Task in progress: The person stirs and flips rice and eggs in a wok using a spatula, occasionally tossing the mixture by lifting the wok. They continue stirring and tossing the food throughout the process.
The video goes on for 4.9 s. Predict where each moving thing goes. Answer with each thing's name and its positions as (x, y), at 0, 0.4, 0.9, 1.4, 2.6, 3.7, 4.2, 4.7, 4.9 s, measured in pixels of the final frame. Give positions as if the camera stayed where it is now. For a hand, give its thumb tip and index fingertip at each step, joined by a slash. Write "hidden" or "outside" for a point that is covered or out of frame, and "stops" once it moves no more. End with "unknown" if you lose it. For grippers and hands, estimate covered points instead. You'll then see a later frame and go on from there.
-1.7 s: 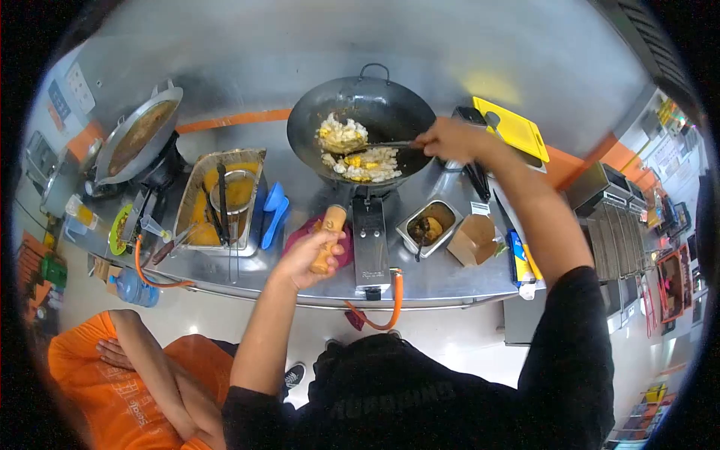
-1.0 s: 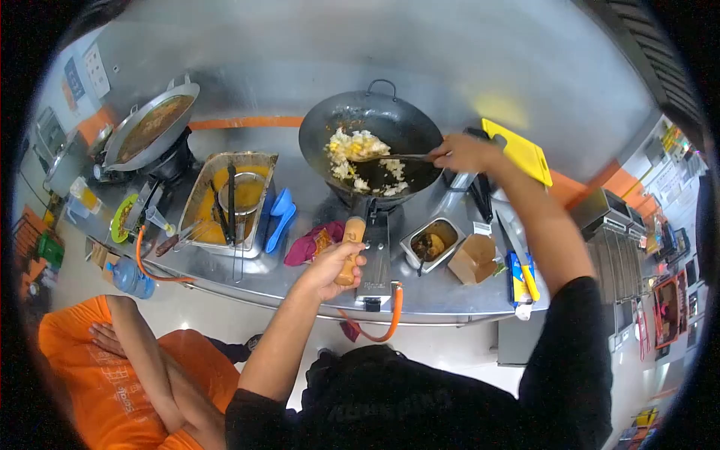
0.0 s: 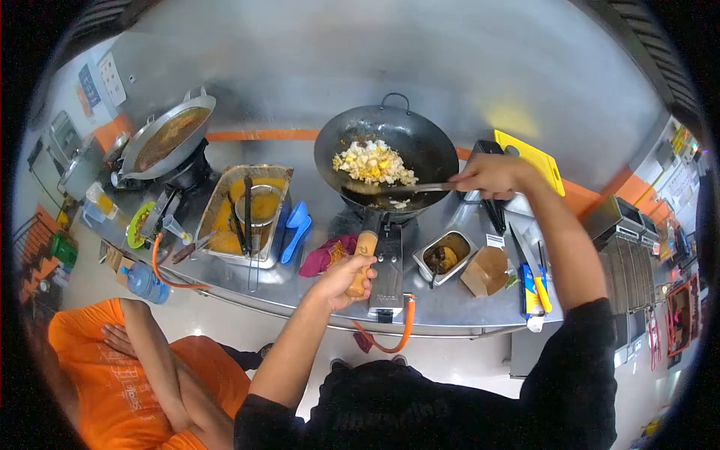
black wok with wooden handle: (386, 160) (385, 159) (380, 163) (383, 160) (386, 159) (400, 164) (397, 164) (390, 166) (387, 165)
long metal spatula: (414, 188) (397, 168) (405, 184) (419, 178) (431, 166) (411, 187) (404, 191) (415, 184) (430, 188)
rice and egg mixture: (374, 163) (378, 165) (382, 171) (381, 168) (377, 164) (389, 172) (386, 172) (385, 173) (379, 168)
left hand: (373, 259)/(375, 261) (376, 259)/(377, 259) (368, 257)/(367, 260) (368, 258)/(369, 261) (368, 257)/(366, 260) (370, 260)/(374, 262) (368, 258)/(372, 261) (366, 256)/(370, 259) (359, 254)/(365, 258)
right hand: (455, 187)/(446, 185) (433, 190)/(431, 183) (436, 202)/(433, 199) (459, 179)/(454, 175) (466, 180)/(467, 179) (448, 209)/(440, 206) (441, 207)/(439, 206) (466, 186)/(462, 187) (477, 179)/(483, 184)

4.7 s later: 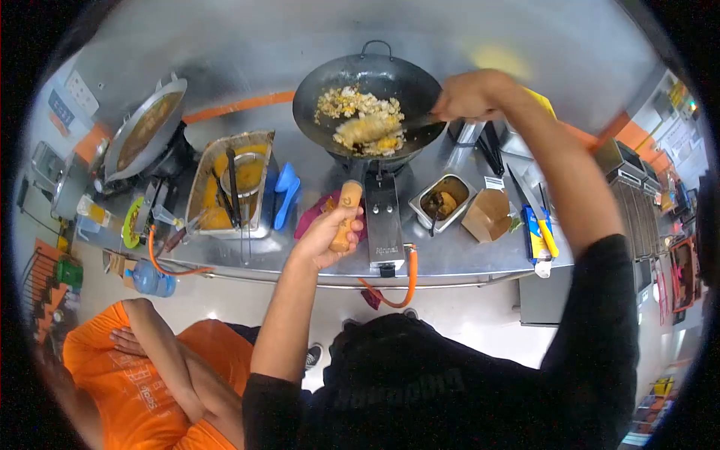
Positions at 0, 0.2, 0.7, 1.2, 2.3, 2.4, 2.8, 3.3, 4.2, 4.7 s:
long metal spatula: (399, 125) (417, 129) (406, 100) (416, 76) (392, 121) (399, 123) (396, 140) (420, 122) (411, 123) (412, 136)
rice and egg mixture: (364, 117) (359, 113) (357, 110) (357, 117) (367, 118) (366, 116) (370, 116) (367, 113) (351, 108) (350, 110)
left hand: (355, 208)/(360, 211) (348, 206)/(355, 210) (322, 200)/(331, 206) (308, 198)/(319, 204) (365, 214)/(368, 215) (362, 212)/(368, 213) (365, 212)/(368, 213) (358, 209)/(364, 211) (345, 206)/(350, 210) (346, 208)/(348, 211)
right hand: (456, 122)/(451, 124) (468, 114)/(475, 120) (459, 106)/(455, 101) (467, 71)/(455, 65) (431, 142)/(429, 139) (443, 125)/(438, 120) (435, 144)/(434, 148) (471, 103)/(479, 103) (470, 119)/(459, 117) (464, 142)/(459, 142)

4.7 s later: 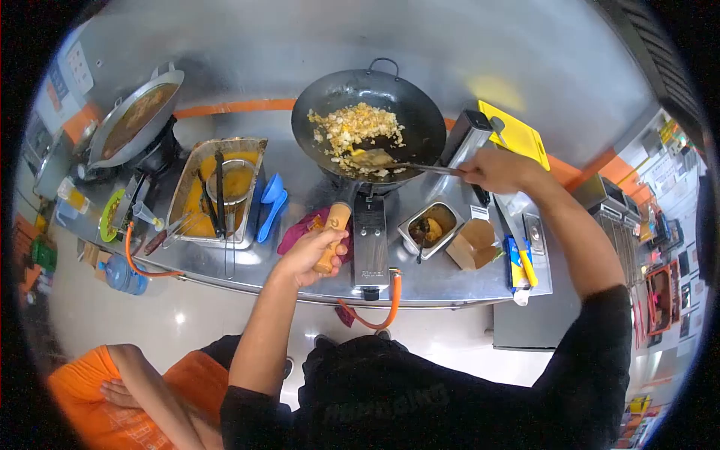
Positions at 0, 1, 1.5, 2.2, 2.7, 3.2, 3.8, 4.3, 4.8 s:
black wok with wooden handle: (369, 127) (378, 130) (401, 140) (378, 122) (375, 126) (367, 129) (369, 131) (364, 127) (368, 121)
long metal spatula: (416, 166) (417, 135) (459, 148) (424, 152) (372, 139) (398, 149) (405, 148) (423, 128) (416, 126)
rice and egg mixture: (357, 132) (358, 138) (421, 147) (364, 123) (359, 126) (359, 128) (362, 135) (357, 129) (360, 123)
left hand: (344, 234)/(344, 237) (327, 231)/(333, 235) (321, 221)/(328, 225) (354, 236)/(358, 236) (360, 238)/(357, 239) (318, 226)/(323, 231) (324, 227)/(328, 232) (323, 227)/(325, 230) (309, 225)/(312, 228)
right hand: (468, 179)/(461, 177) (458, 142)/(454, 140) (491, 142)/(491, 145) (481, 140)/(489, 146) (406, 166)/(405, 162) (448, 157)/(443, 157) (453, 157)/(456, 159) (492, 107)/(485, 108) (462, 137)/(456, 132)

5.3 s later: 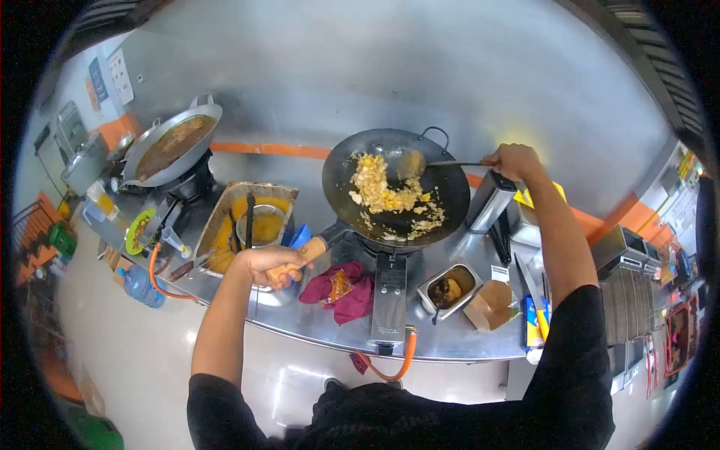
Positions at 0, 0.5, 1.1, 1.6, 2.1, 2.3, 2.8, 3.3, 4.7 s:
long metal spatula: (447, 163) (415, 192) (431, 233) (396, 225) (425, 233) (424, 215) (469, 221) hidden (367, 246)
left hand: (306, 262)/(310, 268) (340, 286)/(343, 289) (376, 298)/(375, 302) (383, 298)/(384, 301) (360, 294)/(359, 298) (355, 291)/(356, 293) (354, 291)/(355, 293) (356, 291)/(364, 294) (120, 268)/(120, 266)
right hand: (495, 173)/(484, 167) (476, 200)/(466, 194) (488, 227)/(481, 227) (437, 221)/(440, 223) (471, 210)/(485, 209) (460, 216)/(469, 213) (510, 210)/(508, 206) (512, 201)/(505, 192) (398, 238)/(410, 231)

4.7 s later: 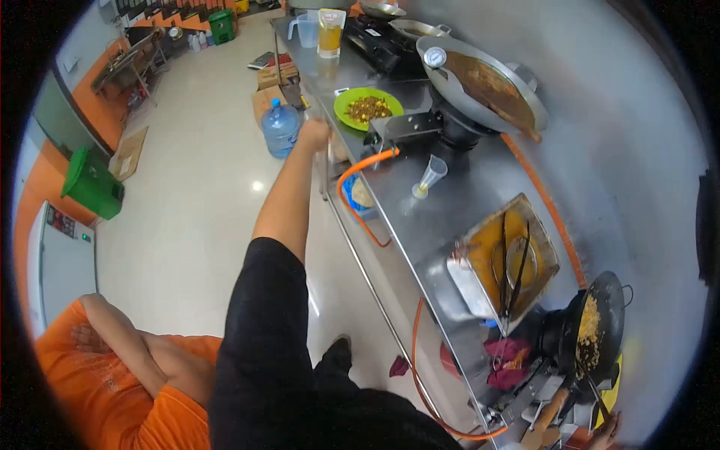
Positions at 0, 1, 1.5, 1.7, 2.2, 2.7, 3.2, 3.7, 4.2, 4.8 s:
long metal spatula: (596, 394) (596, 376) (597, 384) (595, 390) (608, 402) (621, 413) (615, 381) (613, 371) (610, 403) (611, 395)
rice and egg mixture: (588, 332) (588, 332) (588, 332) (588, 332) (588, 332) (597, 338) (588, 321) (583, 312) (594, 321) (593, 318)
left hand: (329, 127)/(329, 122) (356, 126)/(352, 120) (351, 195)/(354, 198) (380, 317)/(383, 318) (499, 402)/(500, 393) (569, 403)/(556, 408) (574, 400)/(566, 400) (564, 395)/(560, 389) (554, 404)/(553, 399) (552, 408)/(551, 402)
right hand: (617, 415)/(617, 411) (622, 403)/(619, 401) (616, 416)/(618, 410) (612, 420)/(613, 418) (601, 418)/(605, 416) (633, 427)/(634, 421) (617, 406)/(618, 405) (614, 396)/(615, 386) (622, 409)/(619, 406) (620, 405)/(617, 402)

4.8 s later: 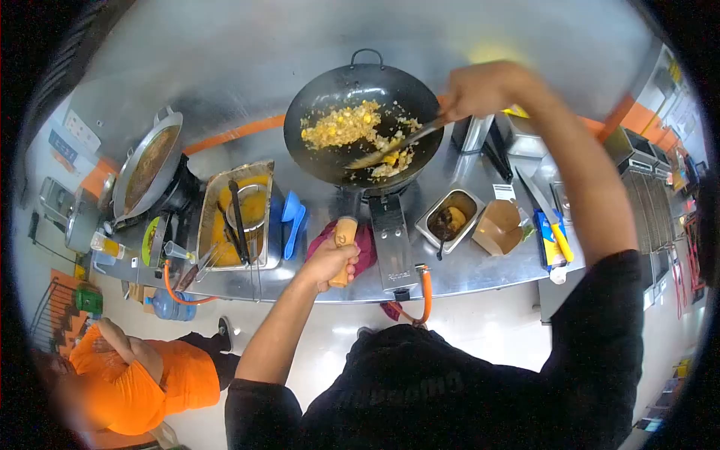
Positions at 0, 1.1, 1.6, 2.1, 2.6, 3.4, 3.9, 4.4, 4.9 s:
black wok with wooden handle: (363, 127) (364, 132) (362, 130) (364, 129) (366, 127) (366, 90) (375, 81) (358, 104) (368, 131)
long metal spatula: (405, 143) (416, 150) (418, 134) (383, 139) (433, 132) (477, 63) (487, 61) (476, 75) (452, 146)
rice and egg mixture: (347, 128) (363, 141) (359, 135) (356, 128) (350, 126) (362, 117) (382, 105) (341, 120) (358, 149)
left hand: (361, 250)/(359, 246) (319, 245)/(314, 245) (322, 247)/(319, 247) (346, 252)/(343, 247) (350, 246)/(348, 243) (388, 225)/(379, 229) (381, 232)/(376, 239) (374, 239)/(366, 243) (376, 257)/(371, 255)
right hand: (441, 124)/(443, 126) (470, 120)/(467, 119) (464, 93)/(465, 95) (440, 138)/(442, 137) (476, 123)/(469, 123) (562, 122)/(551, 105) (581, 135)/(571, 111) (575, 127)/(561, 106) (495, 133)/(493, 133)

